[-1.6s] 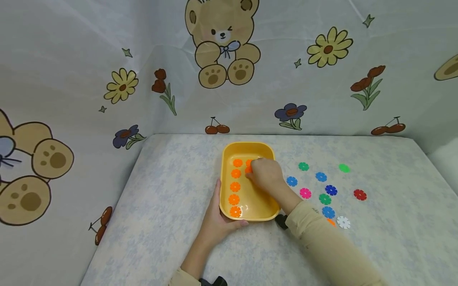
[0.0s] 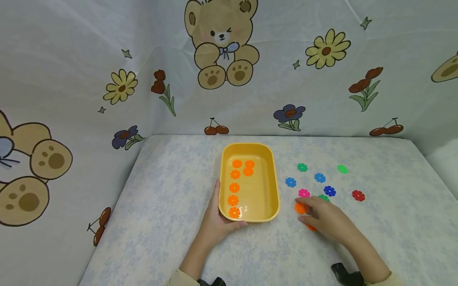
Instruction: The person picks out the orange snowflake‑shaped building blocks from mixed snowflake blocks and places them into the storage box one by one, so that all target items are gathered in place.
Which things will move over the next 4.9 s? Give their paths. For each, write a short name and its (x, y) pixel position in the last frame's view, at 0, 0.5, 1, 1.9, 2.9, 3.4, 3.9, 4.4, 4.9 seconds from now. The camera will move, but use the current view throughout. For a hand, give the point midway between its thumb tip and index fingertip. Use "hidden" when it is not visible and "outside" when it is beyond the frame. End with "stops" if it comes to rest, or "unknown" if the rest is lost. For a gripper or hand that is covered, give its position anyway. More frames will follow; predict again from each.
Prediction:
orange snowflake block: (300, 208) (302, 211) (303, 212) (270, 182) (247, 185) stops
right hand: (300, 212) (301, 215) (300, 217) (269, 186) (248, 191) (260, 178) (308, 208) (315, 229) (312, 231)

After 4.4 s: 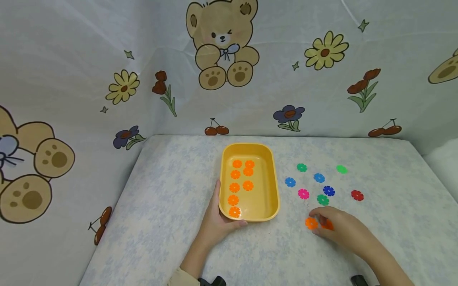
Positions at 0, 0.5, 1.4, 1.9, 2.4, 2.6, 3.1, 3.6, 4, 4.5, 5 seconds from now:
orange snowflake block: (311, 223) (311, 224) (311, 220) (273, 190) (248, 194) stops
right hand: (314, 228) (312, 230) (306, 224) (271, 195) (249, 203) (251, 205) (252, 203) (294, 194) (318, 225) (327, 231) (323, 232)

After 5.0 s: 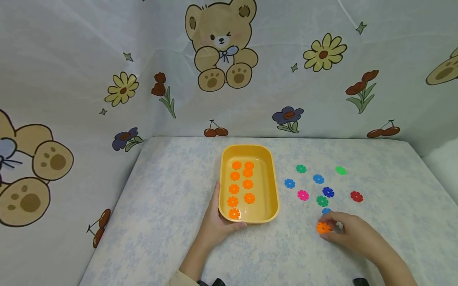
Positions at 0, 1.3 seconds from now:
orange snowflake block: (323, 228) (256, 211)
right hand: (323, 234) (254, 208)

